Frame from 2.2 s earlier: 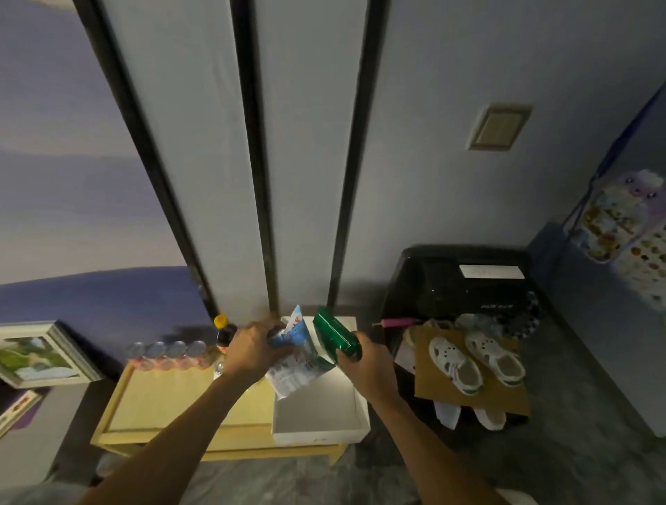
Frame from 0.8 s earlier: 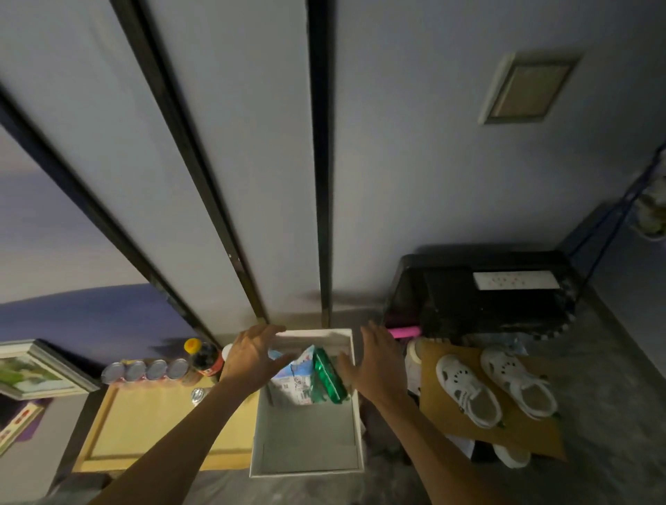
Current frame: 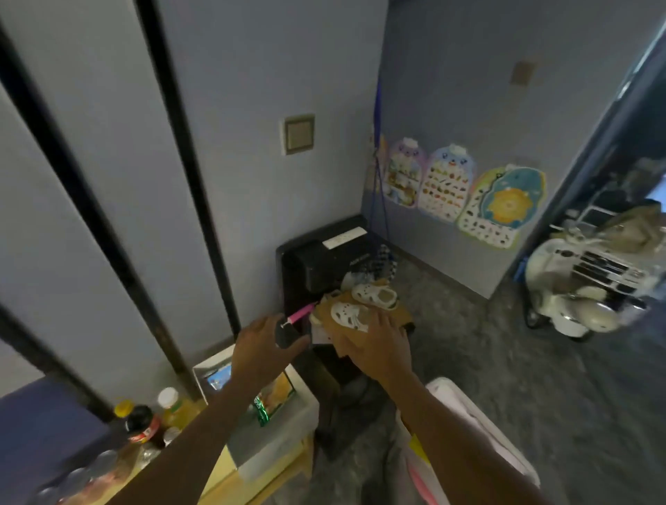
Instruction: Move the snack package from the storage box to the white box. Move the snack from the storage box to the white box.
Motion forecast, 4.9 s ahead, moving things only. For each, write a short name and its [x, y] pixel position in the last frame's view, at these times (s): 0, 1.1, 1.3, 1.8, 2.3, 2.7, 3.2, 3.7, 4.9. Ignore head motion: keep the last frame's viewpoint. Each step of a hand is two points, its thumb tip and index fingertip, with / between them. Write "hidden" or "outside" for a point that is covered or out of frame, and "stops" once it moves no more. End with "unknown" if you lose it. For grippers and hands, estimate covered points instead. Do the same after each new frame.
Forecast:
red biscuit box: hidden [472, 439] [472, 439] [472, 439] [467, 423] [523, 386] [594, 310] [504, 277] [261, 345]
bun in clear wrapper: hidden [485, 471] [485, 471] [485, 471] [481, 475] [506, 428] [545, 331] [472, 304] [242, 390]
left hand: [312, 334]/[285, 314] [534, 445]/[507, 420] [531, 453]/[503, 432] [488, 484]/[476, 454] [463, 466]/[467, 473] [491, 417]/[484, 424] [525, 323]/[508, 335] [449, 299]/[435, 311] [228, 395]/[227, 414]
right hand: [339, 332]/[370, 306] [558, 468]/[576, 478] [550, 471]/[567, 482] [486, 450]/[491, 439] [474, 441]/[478, 434] [529, 406]/[532, 397] [599, 328]/[604, 318] [515, 297]/[516, 282] [266, 369]/[278, 363]

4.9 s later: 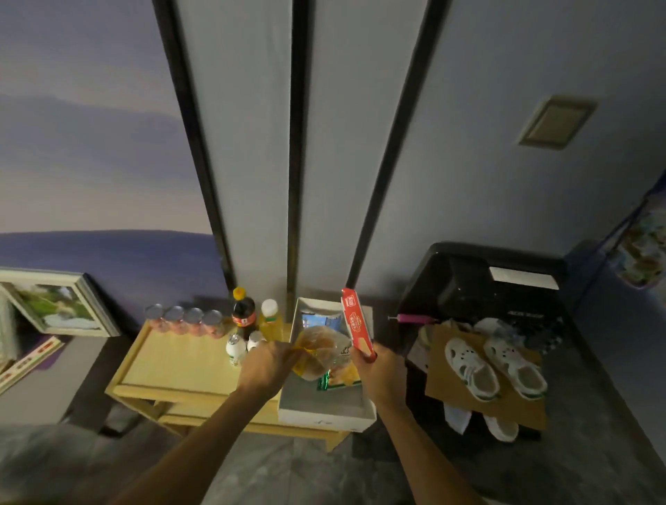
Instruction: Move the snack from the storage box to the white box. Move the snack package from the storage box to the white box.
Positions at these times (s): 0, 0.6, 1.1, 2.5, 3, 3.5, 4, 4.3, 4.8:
red biscuit box: [357, 324] [347, 354] [364, 376] stops
bun in clear wrapper: [317, 352] [318, 385] [308, 376] stops
left hand: [304, 347]/[295, 360] [312, 375]/[302, 373] [328, 340]/[310, 328] outside outside outside outside outside outside
right hand: [348, 350]/[362, 352] [336, 373]/[352, 378] [364, 338]/[388, 329] outside outside outside outside outside outside

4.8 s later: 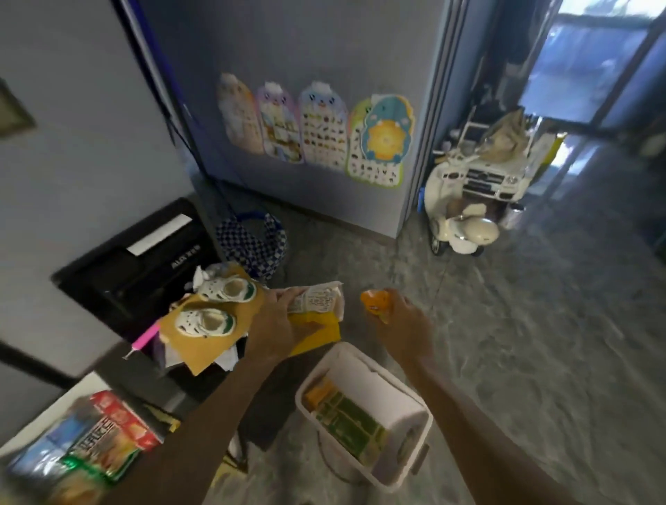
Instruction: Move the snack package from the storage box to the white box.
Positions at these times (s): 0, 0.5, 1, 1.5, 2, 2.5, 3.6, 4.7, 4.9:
yellow and white snack packet: [314, 318] [102, 405] outside outside [45, 458] [42, 477] stops
small orange snack pack: [377, 304] [196, 318] outside [23, 400] [77, 412] [87, 416] stops
left hand: [328, 323]/[306, 290] [128, 401]/[81, 357] outside outside [58, 459]/[20, 451] [34, 431]/outside [227, 450]/[217, 396] [330, 404]/[318, 381] [330, 406]/[329, 383]
right hand: [367, 306]/[384, 297] [177, 336]/[202, 294] outside [5, 419]/[26, 397] [69, 427]/[67, 410] [48, 415]/[64, 382] [273, 465]/[327, 423] [346, 433]/[363, 419] [340, 437]/[354, 413]

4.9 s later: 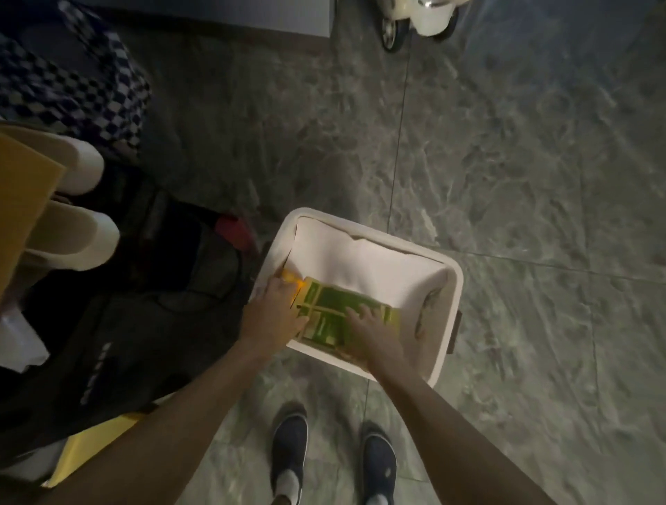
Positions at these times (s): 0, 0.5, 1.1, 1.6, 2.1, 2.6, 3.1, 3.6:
orange wrapped snack bar: [295, 284] [294, 285] [291, 265] [248, 222] hidden hidden hidden outside
green and tan snack pouch: [341, 318] [342, 316] [359, 302] [403, 289] hidden hidden hidden outside
left hand: [310, 314]/[297, 282] [294, 301]/[296, 273] [293, 284]/[287, 245] [279, 253]/[242, 176] unknown
right hand: [337, 347]/[347, 307] [346, 356]/[339, 289] [351, 349]/[376, 268] [374, 369]/[431, 225] unknown

